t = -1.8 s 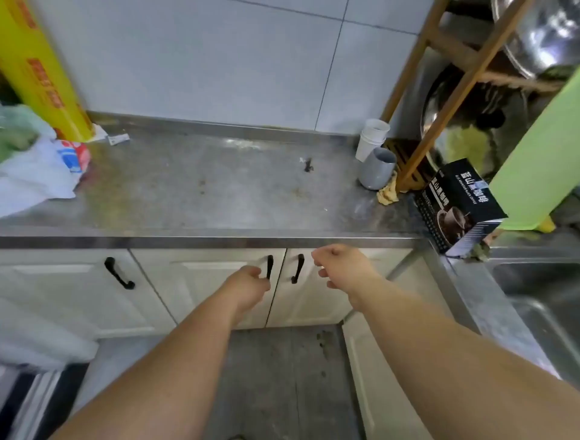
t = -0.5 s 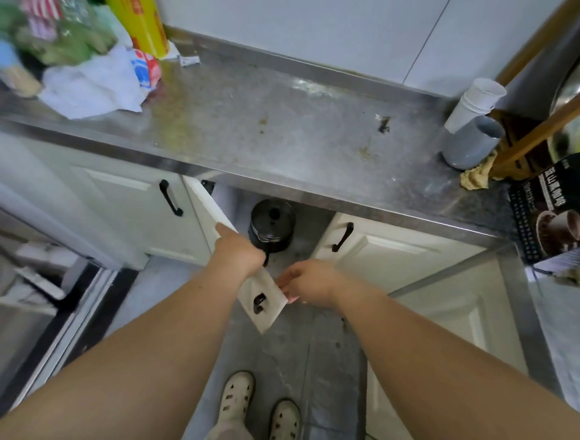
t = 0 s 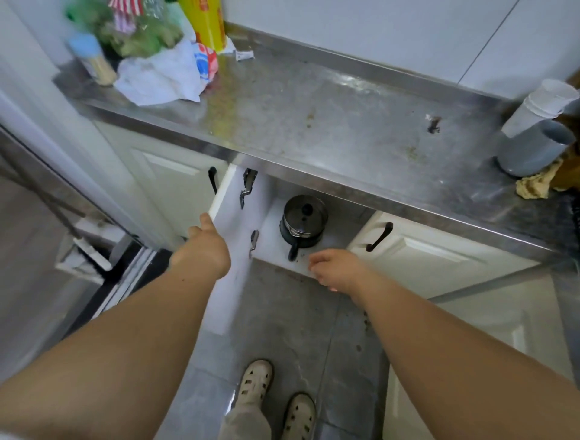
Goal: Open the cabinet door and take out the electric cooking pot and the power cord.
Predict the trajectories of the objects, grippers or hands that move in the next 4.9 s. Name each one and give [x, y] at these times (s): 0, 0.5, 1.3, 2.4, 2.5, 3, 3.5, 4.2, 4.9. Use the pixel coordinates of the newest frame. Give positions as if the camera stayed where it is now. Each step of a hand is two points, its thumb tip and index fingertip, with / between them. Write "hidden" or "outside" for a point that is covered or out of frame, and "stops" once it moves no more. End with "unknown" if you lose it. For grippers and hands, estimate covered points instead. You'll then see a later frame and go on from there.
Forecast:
white cabinet door with black handle: [228, 245] [205, 232] stops
white cabinet door with black handle: [435, 261] [435, 261] [437, 269] [459, 337] [458, 336] [458, 333] [379, 329] stops
left hand: [207, 256]/[198, 211] [321, 238]/[312, 213] [396, 261]/[378, 258] [425, 366]/[410, 339] [421, 363]/[406, 335] [412, 350]/[397, 321] [356, 290]/[348, 281] [339, 273]/[336, 269] [340, 273]/[339, 261]
right hand: [312, 268]/[305, 259] [364, 248]/[361, 239] [433, 272]/[437, 256] [518, 424]/[510, 404] [518, 426]/[508, 404] [516, 416]/[521, 393] [430, 335]/[426, 326] [381, 295]/[381, 286] [376, 282]/[381, 270]

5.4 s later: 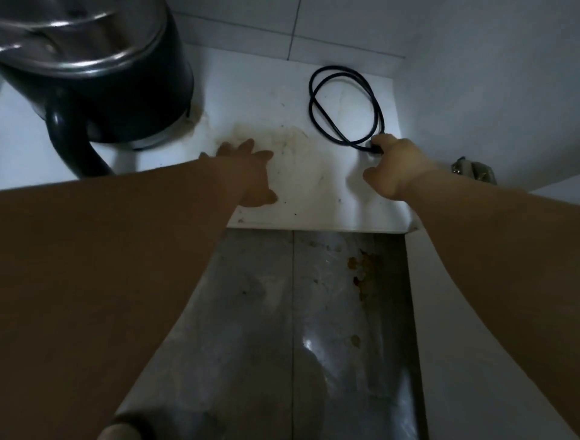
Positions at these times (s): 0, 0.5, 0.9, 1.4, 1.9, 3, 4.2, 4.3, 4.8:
dark green electric cooking pot with glass lid: [95, 63] [95, 63] [95, 63] [95, 63] [95, 63] [219, 84] hidden hidden hidden
black power cord: [346, 111] [346, 110] [327, 114] [344, 148] [294, 119] [312, 143] hidden hidden hidden
left hand: [279, 198]/[269, 145] [271, 214]/[278, 158] [269, 213]/[279, 158] [268, 215]/[279, 162] [186, 170]/[195, 141] [136, 176]/[140, 153] unknown
right hand: [373, 169]/[374, 138] [372, 160]/[378, 121] [346, 154]/[354, 132] [318, 186]/[331, 176] [254, 128]/[251, 121] [281, 99]/[276, 85] unknown

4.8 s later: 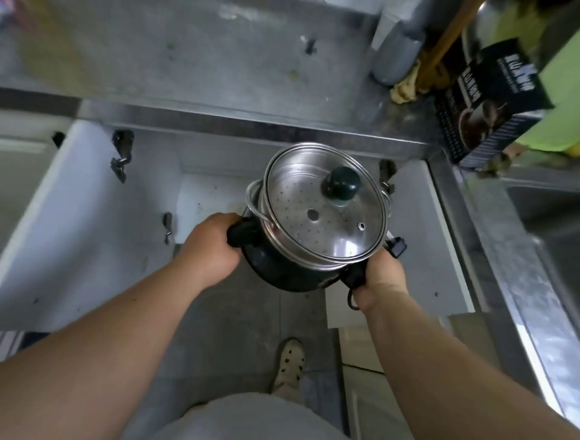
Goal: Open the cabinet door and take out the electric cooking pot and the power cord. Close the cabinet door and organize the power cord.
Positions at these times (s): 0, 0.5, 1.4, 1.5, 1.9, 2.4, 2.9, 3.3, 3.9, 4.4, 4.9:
white cabinet door with black handle: [80, 227] [80, 227] [80, 227] [80, 227] [80, 227] [80, 227] [80, 227] [95, 217] [157, 198] [176, 166] [178, 168]
white cabinet door with black handle: [421, 249] [421, 249] [421, 249] [421, 249] [421, 249] [421, 249] [421, 249] [421, 249] [421, 249] [421, 249] [377, 263]
dark green electric cooking pot with glass lid: [315, 218] [332, 68] outside outside outside stops
black power cord: [364, 272] [421, 146] outside outside outside [345, 32] [323, 63] [322, 70] stops
left hand: [232, 244]/[248, 233] [193, 113]/[211, 99] outside outside outside [170, 5]/outside [129, 36]/[112, 21] [89, 209]/[42, 201] [185, 185]/[157, 182] [224, 146]/[227, 136] [243, 165]/[243, 160]
right hand: [356, 244]/[355, 239] [426, 92]/[420, 90] outside outside outside [324, 51]/[321, 46] [301, 87]/[306, 57] [267, 126]/[260, 108] [203, 211]/[211, 201] [305, 188]/[306, 180] [414, 226]/[427, 223]

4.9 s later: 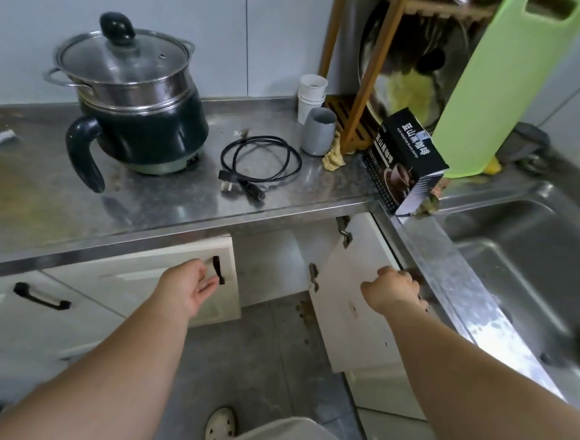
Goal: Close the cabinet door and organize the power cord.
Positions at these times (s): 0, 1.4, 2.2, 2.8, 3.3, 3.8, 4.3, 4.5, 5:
white cabinet door with black handle: [145, 286] [136, 288] [191, 283] stops
white cabinet door with black handle: [362, 295] [300, 256] [285, 268] stops
black power cord: [258, 165] [258, 165] [258, 165] [263, 166] [272, 127] [237, 126] [321, 152] [293, 148] [360, 297]
left hand: [205, 270]/[204, 263] [188, 257]/[191, 249] [224, 183]/[228, 160] [232, 183]/[229, 154] [239, 130]/[216, 105] [211, 182]/[222, 166] [276, 194]/[303, 212] [270, 144]/[284, 149] [365, 156]/[336, 132]
right hand: [370, 285]/[383, 274] [250, 244]/[246, 238] [264, 177]/[271, 170] [264, 184]/[261, 178] [274, 76]/[279, 89] outside/[245, 24] outside [433, 53]/[411, 63] [377, 79]/[362, 98]

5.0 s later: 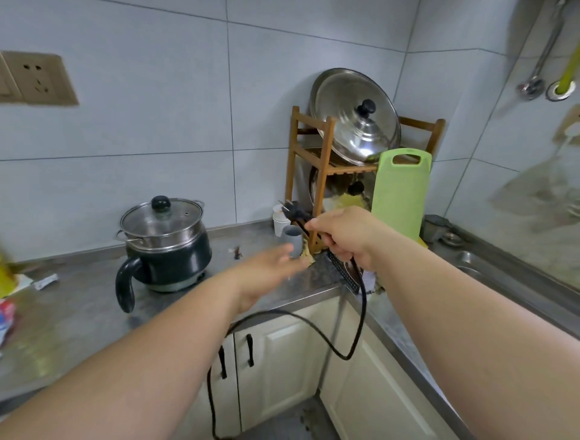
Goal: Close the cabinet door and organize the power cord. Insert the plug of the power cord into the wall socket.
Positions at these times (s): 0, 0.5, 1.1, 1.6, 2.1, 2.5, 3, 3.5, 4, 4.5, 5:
black power cord: [331, 345] [307, 307] [265, 289] [255, 254] [233, 289] [227, 293] [188, 310] [203, 368] [145, 318] [203, 258] [175, 224]
left hand: [312, 261]/[299, 248] [254, 175]/[263, 169] [235, 224]/[230, 228] [243, 225]/[234, 237] [238, 223]/[232, 232] [248, 229]/[235, 241] [209, 206]/[214, 218] [125, 185]/[129, 203] [36, 120]/[49, 146] [55, 108]/[34, 118] [33, 99]/[19, 91]
right hand: [310, 226]/[306, 234] [285, 266]/[282, 265] [278, 283]/[286, 282] [239, 268]/[254, 269] [257, 271]/[252, 270] [241, 256]/[249, 262] [305, 244]/[301, 243] [243, 186]/[253, 166] [167, 139]/[162, 145] [155, 126]/[153, 133] [128, 118]/[125, 125]

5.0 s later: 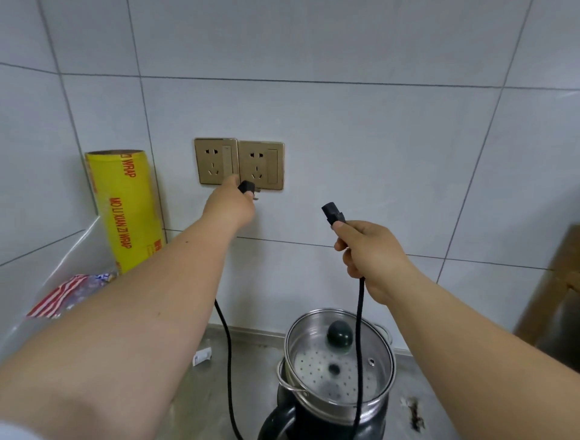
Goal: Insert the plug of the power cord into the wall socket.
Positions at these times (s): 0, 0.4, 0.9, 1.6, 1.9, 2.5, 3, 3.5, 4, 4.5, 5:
dark green electric cooking pot with glass lid: [335, 381] [335, 381] [335, 381] [335, 381] [335, 381] [335, 381] [335, 381] [330, 381] [326, 372] stops
black power cord: [359, 390] [346, 368] [329, 348] [240, 316] [241, 311] [193, 385] outside outside outside outside outside
left hand: [247, 189]/[238, 178] [256, 175]/[244, 174] [263, 174]/[247, 178] [251, 176]/[237, 190] [254, 176]/[237, 191] [253, 274]/[271, 276] [250, 348]/[255, 369] [281, 430]/[270, 409] [285, 417]/[282, 394] [281, 420]/[280, 388] [281, 437]/[282, 392]
right hand: [336, 223]/[330, 233] [327, 225]/[322, 237] [308, 216]/[307, 222] [259, 174]/[281, 174] [261, 173]/[283, 172] [211, 247]/[211, 236] [231, 310]/[229, 296] [357, 424]/[345, 427] outside outside outside

